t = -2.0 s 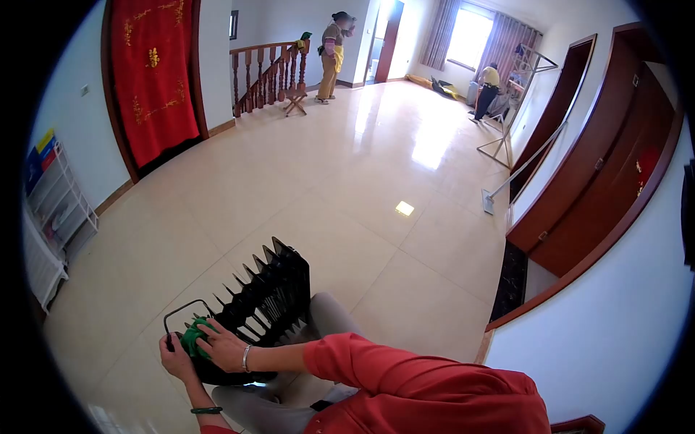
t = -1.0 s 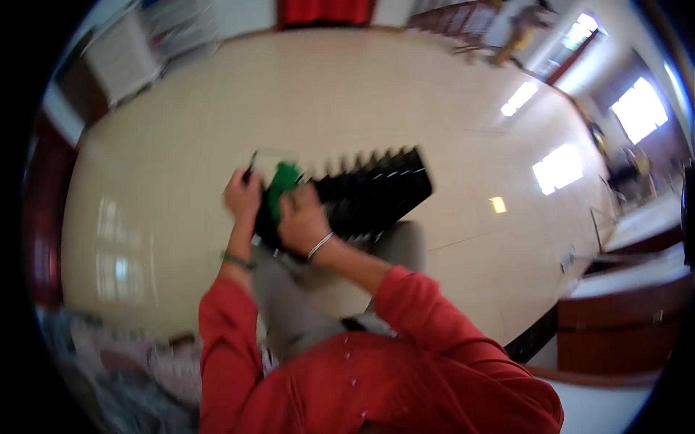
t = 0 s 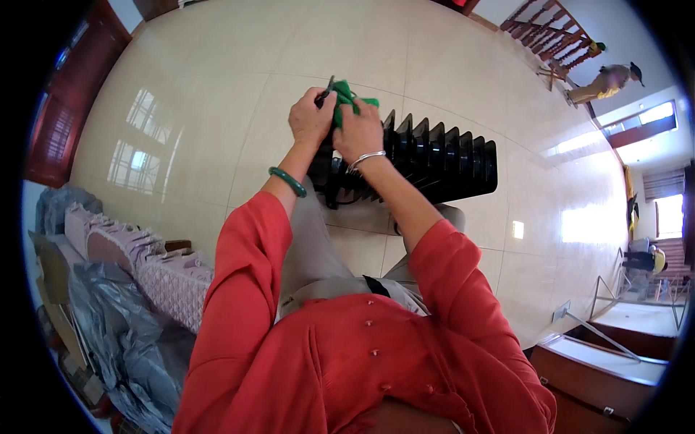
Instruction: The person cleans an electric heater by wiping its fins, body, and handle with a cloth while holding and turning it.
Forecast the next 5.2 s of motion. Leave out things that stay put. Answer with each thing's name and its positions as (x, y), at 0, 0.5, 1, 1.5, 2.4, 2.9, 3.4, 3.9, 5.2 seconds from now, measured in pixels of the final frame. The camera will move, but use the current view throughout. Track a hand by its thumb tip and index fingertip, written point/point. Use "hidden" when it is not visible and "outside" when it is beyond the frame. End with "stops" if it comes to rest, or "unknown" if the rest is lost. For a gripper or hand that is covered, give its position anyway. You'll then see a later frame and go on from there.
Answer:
green cloth: (350, 102) (344, 134) (373, 224) (376, 230) (378, 242) (375, 238) (377, 237) (377, 236) (350, 184)
black power cord: (330, 84) (345, 86) (345, 88) (344, 121) (333, 159) (332, 151) (325, 153) (328, 150) (344, 104)
left hand: (334, 93)/(326, 93) (335, 93)/(327, 94) (324, 94)/(323, 94) (347, 170)/(340, 160) (351, 204)/(351, 199) (347, 198)/(344, 195) (328, 205)/(320, 203) (323, 197)/(323, 191) (340, 116)/(325, 92)
right hand: (340, 127)/(347, 112) (336, 170)/(341, 152) (382, 211)/(378, 209) (393, 218)/(387, 218) (391, 228)/(386, 228) (389, 226)/(383, 227) (392, 226)/(385, 226) (391, 225)/(384, 226) (340, 190)/(350, 171)

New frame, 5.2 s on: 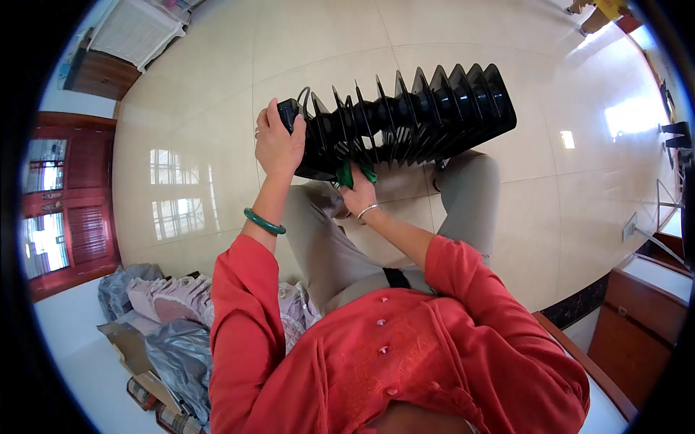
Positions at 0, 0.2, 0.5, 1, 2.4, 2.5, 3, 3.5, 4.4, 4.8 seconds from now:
black finned electric heater: (389, 122) (391, 120) (391, 116) (395, 123) (404, 123) (406, 119) (400, 126) (401, 123) (402, 122) (403, 96)
green cloth: (352, 174) (349, 175) (349, 177) (351, 181) (361, 176) (360, 170) (395, 159) (387, 157) (370, 178) (380, 144)
right hand: (344, 184)/(347, 160) (351, 180)/(352, 168) (348, 181)/(349, 176) (359, 185)/(351, 164) (361, 179)/(361, 159) (363, 183)/(360, 158) (392, 182)/(392, 156) (377, 179)/(380, 153) (379, 169)/(378, 161) (382, 173)/(380, 165)

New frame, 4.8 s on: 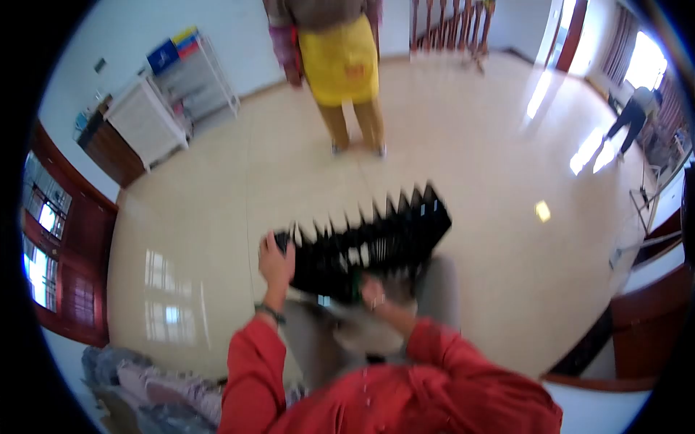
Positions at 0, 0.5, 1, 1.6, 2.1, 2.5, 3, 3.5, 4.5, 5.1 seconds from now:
black finned electric heater: (364, 245) (362, 272) (351, 289) (364, 267) (364, 267) (364, 270) (368, 264) (368, 264) hidden (366, 269)
green cloth: (356, 284) (359, 275) (358, 287) (363, 276) (364, 288) (360, 303) (372, 305) (384, 316) (380, 273) (384, 276)
right hand: (360, 308)/(358, 302) (361, 298)/(358, 274) (370, 295)/(367, 275) (360, 298)/(364, 273) (360, 302)/(361, 282) (375, 293)/(371, 285) (376, 299)/(373, 294) (391, 310)/(391, 303) (382, 286)/(389, 257) (382, 293)/(390, 264)

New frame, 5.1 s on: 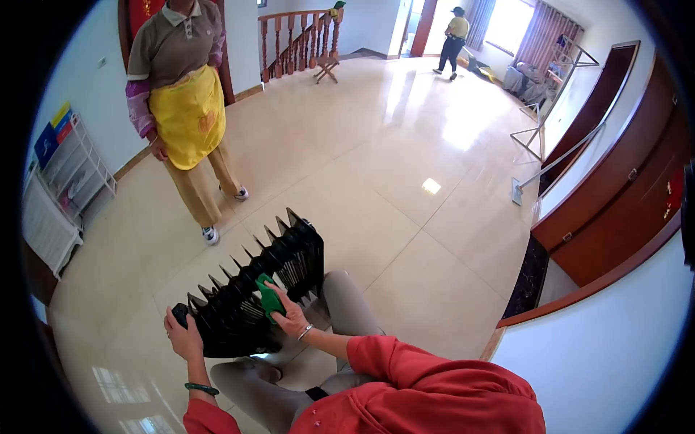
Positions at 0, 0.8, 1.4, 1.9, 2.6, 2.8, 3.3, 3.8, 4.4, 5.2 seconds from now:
black finned electric heater: (254, 295) (267, 281) (278, 279) (285, 275) (261, 271) (262, 273) (259, 284) (255, 288) stops
green cloth: (268, 296) (295, 308) (303, 301) (307, 282) (293, 286) (289, 287) (277, 291) (286, 251) (280, 253) (271, 249)
left hand: (186, 317)/(167, 307) (194, 310)/(174, 299) (202, 309)/(180, 298) (205, 307)/(182, 295) (189, 300)/(170, 291) (189, 304)/(168, 294) (190, 313)/(170, 303) stops
right hand: (275, 314)/(268, 283) (294, 305)/(291, 290) (310, 299)/(300, 277) (317, 299)/(309, 276) (285, 309)/(285, 297) (290, 309)/(288, 301) (292, 301)/(279, 277) (291, 289)/(273, 271) (277, 285)/(267, 267) (268, 283)/(259, 251)

